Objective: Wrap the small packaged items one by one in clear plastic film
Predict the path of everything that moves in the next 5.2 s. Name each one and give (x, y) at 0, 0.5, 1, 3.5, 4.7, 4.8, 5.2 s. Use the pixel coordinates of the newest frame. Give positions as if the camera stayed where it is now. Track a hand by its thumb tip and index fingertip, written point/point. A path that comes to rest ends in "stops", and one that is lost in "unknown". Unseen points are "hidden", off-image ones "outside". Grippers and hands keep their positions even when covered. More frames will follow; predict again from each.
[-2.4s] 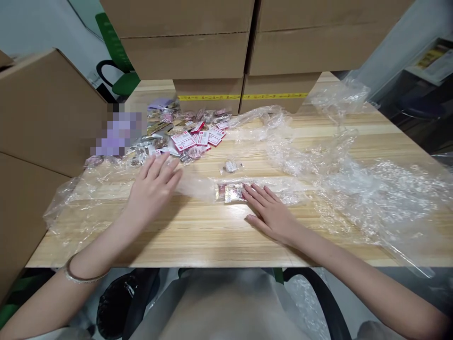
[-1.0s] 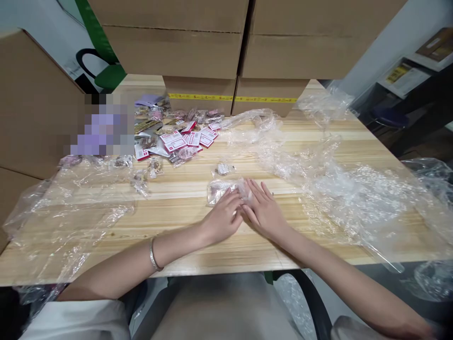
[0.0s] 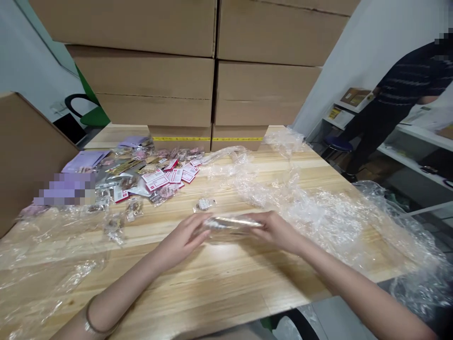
gold foil packet: (234, 227) (271, 142) (266, 151) stops
clear plastic film sheet: (234, 228) (271, 142) (266, 151) stops
clear plastic film sheet: (285, 141) (285, 141) (288, 141) (233, 258) (269, 204) (256, 193) (234, 233)
left hand: (205, 232)/(213, 218) (191, 219)/(194, 213) (194, 219)/(196, 214) (200, 281)/(213, 260) (91, 217)/(120, 233) (116, 208)/(130, 221) (148, 233)/(149, 244)
right hand: (249, 226)/(238, 220) (272, 142)/(275, 143) (280, 144)/(281, 141) (226, 194)/(219, 188) unknown

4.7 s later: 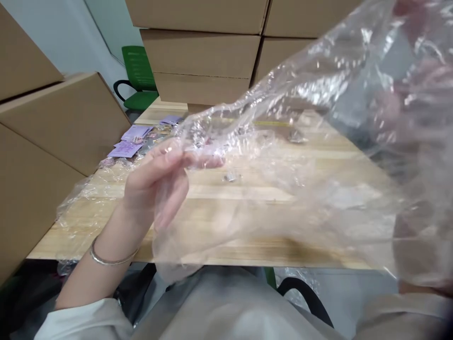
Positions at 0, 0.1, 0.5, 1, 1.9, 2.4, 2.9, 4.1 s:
clear plastic film sheet: (297, 170) (283, 167) (254, 207) (232, 221) (236, 221) stops
purple packets: (170, 120) (170, 120) (170, 120) (170, 120) (175, 118) (176, 128) hidden (246, 208)
left hand: (181, 140)/(196, 154) (187, 144)/(193, 157) (188, 186)/(187, 195) (183, 187)/(172, 195) (176, 120)/(172, 116) (177, 133)/(175, 129) unknown

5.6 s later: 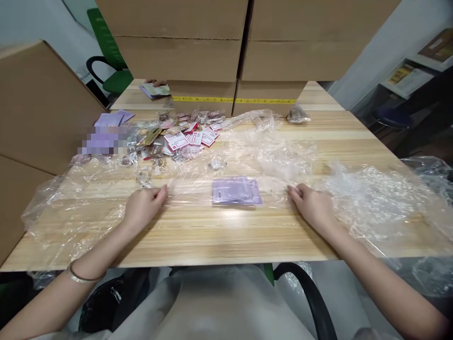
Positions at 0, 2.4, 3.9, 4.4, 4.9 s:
clear plastic film sheet: (230, 192) (222, 197) (232, 207) (238, 201) (236, 213)
purple packets: (236, 192) (231, 199) (226, 201) (230, 199) (213, 210)
heap of crumpled plastic film: (372, 194) (372, 194) (372, 194) (358, 170) (348, 152)
left hand: (169, 189)/(162, 206) (169, 188)/(157, 195) (214, 194)/(218, 183) (229, 218)/(230, 192) (194, 212)/(201, 210)
right hand: (288, 188)/(295, 199) (273, 182)/(276, 188) (221, 223)/(223, 181) unknown

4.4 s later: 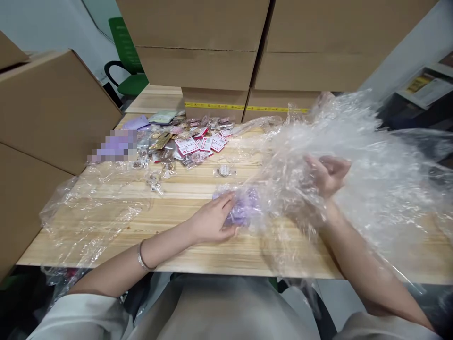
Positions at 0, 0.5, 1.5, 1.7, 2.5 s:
clear plastic film sheet: (244, 208) (242, 219) (219, 212) (207, 213) (208, 219)
purple packets: (237, 207) (220, 215) (209, 214) (204, 214) (208, 219)
heap of crumpled plastic film: (357, 169) (364, 166) (347, 173) stops
left hand: (237, 227)/(238, 200) (202, 218)/(208, 216) (208, 224)/(222, 215) (211, 228)/(218, 224) (202, 225)/(213, 197)

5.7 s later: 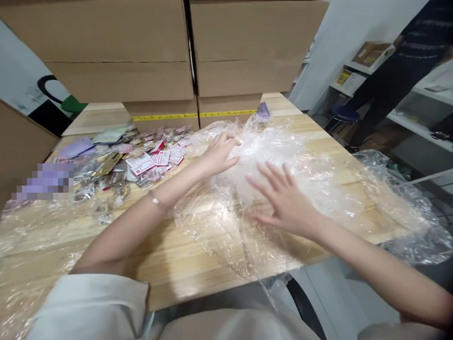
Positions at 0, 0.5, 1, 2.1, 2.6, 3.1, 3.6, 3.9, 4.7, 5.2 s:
clear plastic film sheet: (226, 212) (222, 216) hidden (187, 246) (184, 253) (184, 253) (184, 253) (184, 253) (185, 260) (173, 227)
red and white packets: hidden hidden hidden hidden hidden (152, 153) (163, 153) (183, 218) (174, 238) (174, 238)
heap of crumpled plastic film: (280, 170) (271, 160) (274, 164) (269, 163) stops
left hand: (240, 159)/(242, 148) (196, 217)/(202, 217) unknown
right hand: (251, 210)/(247, 172) (254, 188)/(243, 175) (249, 181)/(243, 172) (221, 191)/(226, 175) (186, 222)/(183, 201) (189, 221)/(186, 202) (188, 222)/(185, 202) (211, 191)/(200, 184) (230, 269)/(213, 267) (213, 207)/(223, 217)

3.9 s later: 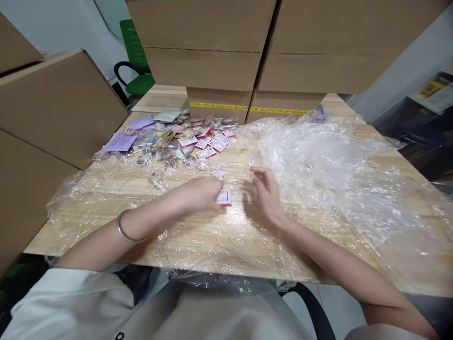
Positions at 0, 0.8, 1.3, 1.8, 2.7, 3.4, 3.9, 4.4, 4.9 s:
clear plastic film sheet: (223, 231) (218, 235) (210, 204) (214, 201) (216, 201) (219, 205) (216, 205) (216, 205) (212, 204)
red and white packets: (223, 197) (215, 212) (215, 212) (215, 212) (215, 211) (218, 195) stops
left hand: (225, 204)/(219, 198) (166, 236)/(184, 227) (167, 193)/(168, 207) (171, 203)/(171, 192) (168, 190)/(170, 204) (174, 193)/(170, 192) (207, 233)/(211, 199) (171, 220)/(181, 198) (164, 220)/(176, 206)
right hand: (255, 180)/(245, 171) (265, 256)/(248, 248) (253, 195)/(260, 208) (264, 204)/(263, 193) (263, 197)/(264, 210) (264, 195)/(272, 204) (235, 235)/(228, 202) (258, 223)/(249, 201) (257, 218)/(243, 215)

